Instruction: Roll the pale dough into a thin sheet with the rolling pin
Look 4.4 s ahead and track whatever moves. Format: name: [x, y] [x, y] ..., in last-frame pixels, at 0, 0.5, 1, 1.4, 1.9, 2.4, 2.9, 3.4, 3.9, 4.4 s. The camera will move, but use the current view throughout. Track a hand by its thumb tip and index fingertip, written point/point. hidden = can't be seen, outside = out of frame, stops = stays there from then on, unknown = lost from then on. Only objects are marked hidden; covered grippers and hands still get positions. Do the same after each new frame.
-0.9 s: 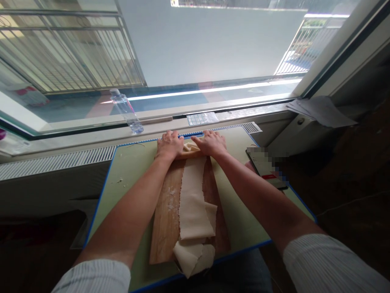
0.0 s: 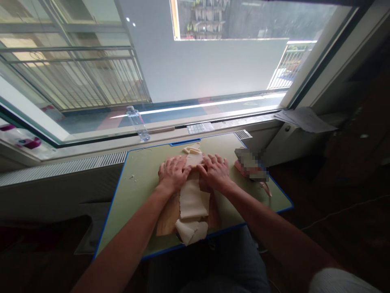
wooden rolling pin: [193, 169] [188, 182] [186, 174] [184, 169] [186, 171] [191, 168] [190, 161] [190, 162] [192, 168] [192, 167]
left hand: [188, 166]/[186, 160] [182, 183]/[182, 178] [178, 161]/[177, 159] [174, 150]/[172, 151] [182, 177]/[181, 171] [189, 160]/[186, 155] [187, 146]/[183, 143] [187, 149]/[184, 146] [190, 166]/[187, 157] [185, 164]/[183, 156]
right hand: [199, 166]/[203, 158] [194, 177]/[198, 173] [192, 162]/[196, 152] [187, 152]/[193, 144] [193, 163]/[198, 153] [197, 158]/[199, 150] [193, 145]/[198, 140] [194, 147]/[199, 141] [196, 163]/[202, 154] [195, 163]/[201, 154]

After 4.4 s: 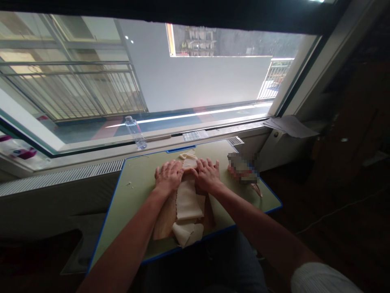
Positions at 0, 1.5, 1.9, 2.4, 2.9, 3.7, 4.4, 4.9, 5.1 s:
wooden rolling pin: [188, 173] [187, 173] [186, 169] [186, 164] [186, 166] [188, 174] [187, 165] stops
left hand: [182, 170]/[180, 162] [184, 171]/[185, 167] [181, 161]/[179, 156] [183, 152]/[180, 148] [184, 157]/[181, 152] [183, 170]/[182, 163] [185, 153]/[181, 149] stops
right hand: [191, 169]/[196, 160] [192, 168]/[194, 160] [190, 159]/[194, 152] [187, 150]/[194, 146] [188, 154]/[194, 148] [192, 167]/[198, 159] [190, 151]/[196, 147] stops

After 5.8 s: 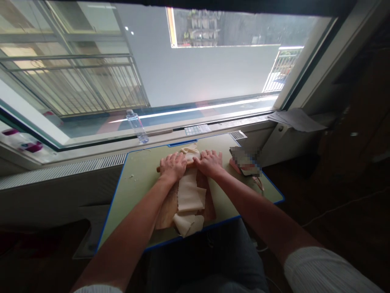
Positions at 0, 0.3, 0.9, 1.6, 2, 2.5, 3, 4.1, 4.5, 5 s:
left hand: [185, 159]/[182, 154] [186, 162]/[183, 156] [187, 150]/[183, 145] [187, 150]/[184, 146] [187, 169]/[184, 160] [184, 155]/[181, 150] [185, 146]/[181, 142] [184, 156]/[181, 150] [189, 144]/[183, 140] [187, 151]/[184, 146]
right hand: [194, 157]/[201, 155] [194, 160]/[201, 155] [191, 149]/[199, 145] [191, 149]/[200, 144] [195, 167]/[202, 158] [192, 155]/[200, 148] [193, 144]/[201, 141] [194, 158]/[201, 152] [196, 145]/[204, 142] [197, 154]/[204, 147]

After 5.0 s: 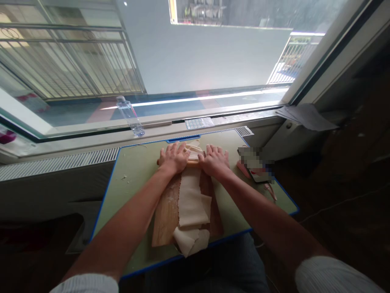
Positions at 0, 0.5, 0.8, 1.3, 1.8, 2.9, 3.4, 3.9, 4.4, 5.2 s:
wooden rolling pin: [193, 163] [187, 175] [186, 172] [186, 162] [186, 162] [187, 163] [186, 157] [186, 166] [185, 173] [186, 156]
left hand: [189, 150]/[185, 143] [179, 178]/[183, 171] [184, 163]/[182, 155] [189, 143]/[185, 137] [189, 144]/[186, 138] [187, 150]/[185, 144] [188, 140]/[185, 135] [188, 155]/[185, 148] [187, 169]/[183, 158] [188, 139]/[184, 136]
right hand: [200, 153]/[208, 145] [194, 169]/[200, 157] [194, 162]/[199, 152] [194, 144]/[199, 139] [196, 146]/[199, 141] [195, 148]/[201, 145] [194, 137]/[199, 138] [198, 155]/[203, 148] [196, 167]/[203, 157] [192, 137]/[197, 136]

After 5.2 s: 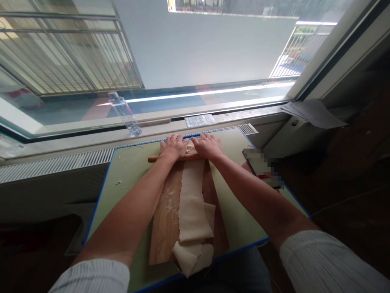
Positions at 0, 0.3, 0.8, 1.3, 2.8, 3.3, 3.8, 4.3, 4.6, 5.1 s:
wooden rolling pin: [186, 157] [186, 160] [186, 175] [185, 171] [183, 176] [185, 179] stops
left hand: [188, 139]/[184, 136] [188, 143]/[184, 138] [188, 170]/[184, 158] [188, 163]/[185, 153] [183, 180]/[186, 166] [178, 184]/[186, 164] [178, 185]/[179, 160] [177, 188]/[183, 172] [178, 188]/[183, 176] [178, 188]/[183, 179]
right hand: [192, 137]/[198, 136] [194, 143]/[201, 137] [195, 170]/[203, 158] [194, 161]/[201, 151] [196, 167]/[203, 155] [195, 163]/[192, 154] [189, 141]/[187, 136] [186, 147]/[186, 144] [187, 144]/[184, 141] [196, 147]/[186, 142]

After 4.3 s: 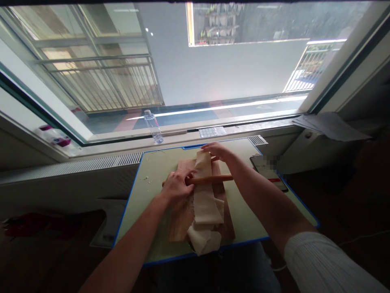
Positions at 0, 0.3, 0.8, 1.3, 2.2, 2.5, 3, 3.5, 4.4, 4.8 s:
wooden rolling pin: [198, 181] [198, 181] [198, 181] [198, 180] [197, 185] [197, 185] [196, 182] [196, 180] [200, 189] [200, 182]
left hand: [192, 185]/[197, 172] [192, 185]/[196, 175] [193, 185]/[197, 178] [192, 186]/[195, 180] [197, 185]/[193, 183] [193, 189]/[193, 184] [194, 187]/[193, 181] [195, 184]/[194, 179] [197, 183]/[195, 180] [196, 168]/[195, 160]
right hand: [200, 152]/[200, 150] [201, 149]/[198, 147] [209, 153]/[200, 148] [211, 165]/[213, 169] [209, 178]/[213, 181] [225, 195]/[220, 194] [218, 200]/[216, 201] [220, 199]/[221, 202] [212, 181]/[212, 171] [208, 169]/[212, 159]

